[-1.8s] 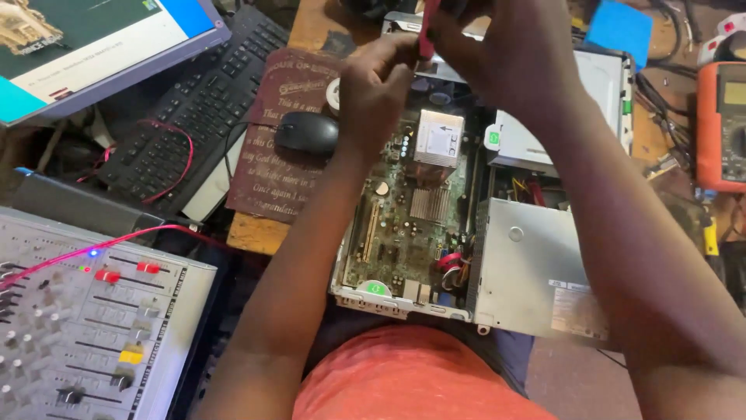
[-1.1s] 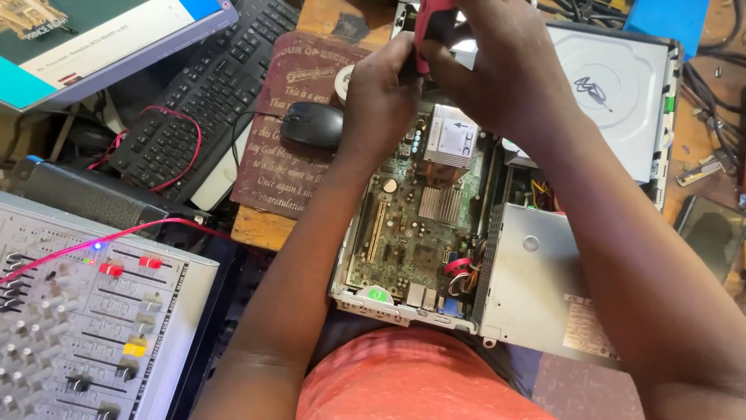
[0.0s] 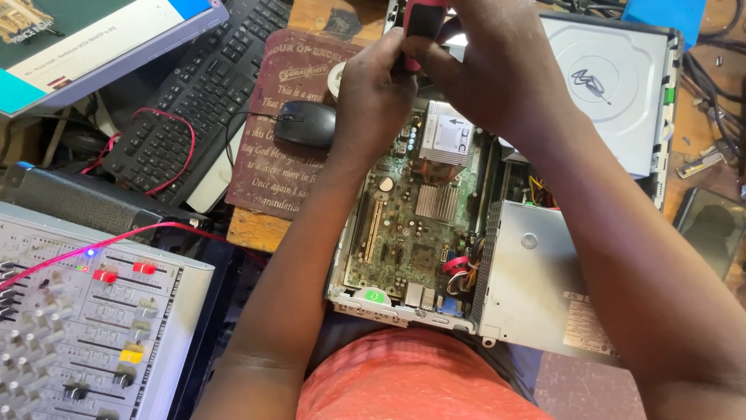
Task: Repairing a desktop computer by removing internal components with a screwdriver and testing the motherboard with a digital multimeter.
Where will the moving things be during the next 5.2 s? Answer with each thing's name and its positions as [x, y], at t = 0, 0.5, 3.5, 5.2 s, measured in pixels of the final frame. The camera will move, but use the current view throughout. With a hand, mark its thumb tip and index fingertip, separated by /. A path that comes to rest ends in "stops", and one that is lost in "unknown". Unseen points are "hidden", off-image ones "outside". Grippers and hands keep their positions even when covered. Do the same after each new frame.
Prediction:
left hand: [398, 73]/[413, 67] [428, 59]/[429, 54] [431, 54]/[408, 50] [413, 38]/[403, 16]
right hand: [416, 42]/[427, 10] [409, 27]/[432, 26] [431, 19]/outside [434, 21]/[434, 11]

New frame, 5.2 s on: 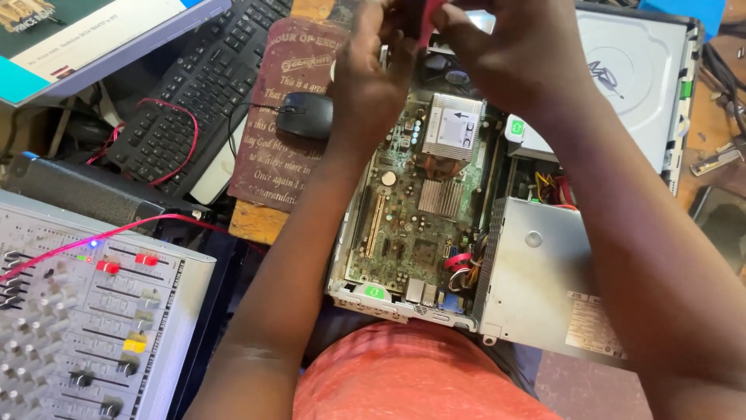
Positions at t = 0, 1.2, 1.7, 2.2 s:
left hand: [419, 29]/[409, 5] [428, 43]/[412, 30] [424, 66]/[402, 80] [415, 56]/[407, 62]
right hand: [441, 11]/outside [411, 37]/[427, 18] unknown

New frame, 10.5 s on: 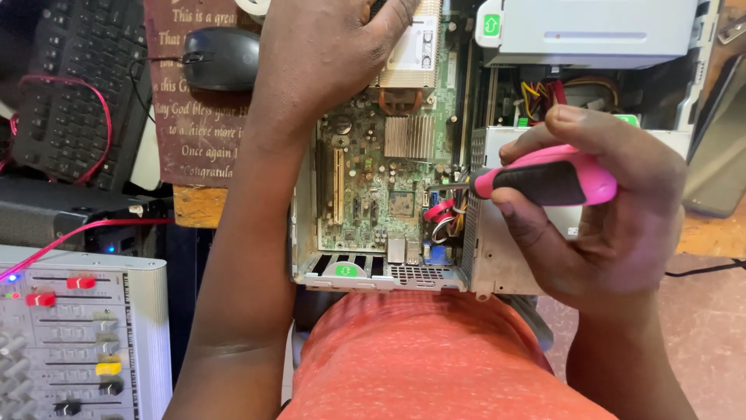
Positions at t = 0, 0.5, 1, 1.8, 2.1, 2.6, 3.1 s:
pink and black screwdriver: [513, 182] [567, 139] [523, 133] [505, 144] [527, 129] [659, 80] outside
right hand: [501, 192]/[572, 130] [565, 156]/[681, 39] [514, 149]/[593, 54] [497, 163]/[559, 89] [521, 152]/[597, 81] [658, 99]/outside outside

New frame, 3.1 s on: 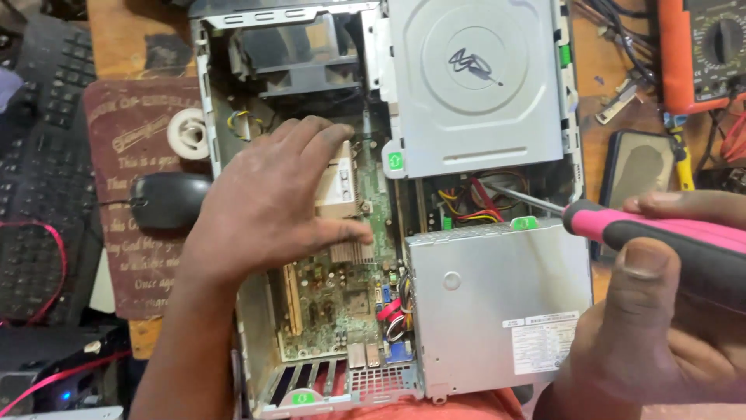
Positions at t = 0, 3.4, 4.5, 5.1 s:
pink and black screwdriver: [624, 230] [518, 217] [533, 269] [525, 284]
left hand: [377, 236]/[348, 134] [344, 205]/[307, 143] [355, 225]/[312, 141] [371, 205]/[335, 162]
right hand: [644, 233]/[636, 221] [541, 244]/[554, 192] [529, 257]/[621, 232] [519, 265]/[614, 246]

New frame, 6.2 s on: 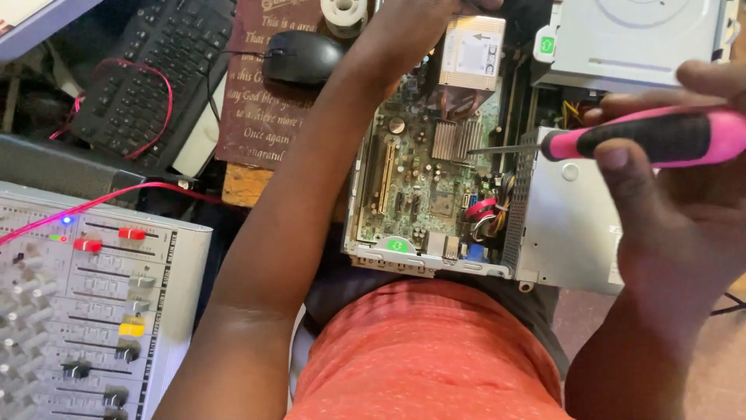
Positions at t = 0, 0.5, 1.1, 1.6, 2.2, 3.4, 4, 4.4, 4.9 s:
pink and black screwdriver: [589, 142] [580, 156] [731, 46] outside outside outside outside outside outside
left hand: outside [466, 36]/[479, 33] [440, 74]/[452, 64] outside outside outside outside outside outside
right hand: [607, 141]/[688, 78] [566, 156]/[645, 101] [647, 61]/[645, 33] outside outside outside outside outside outside

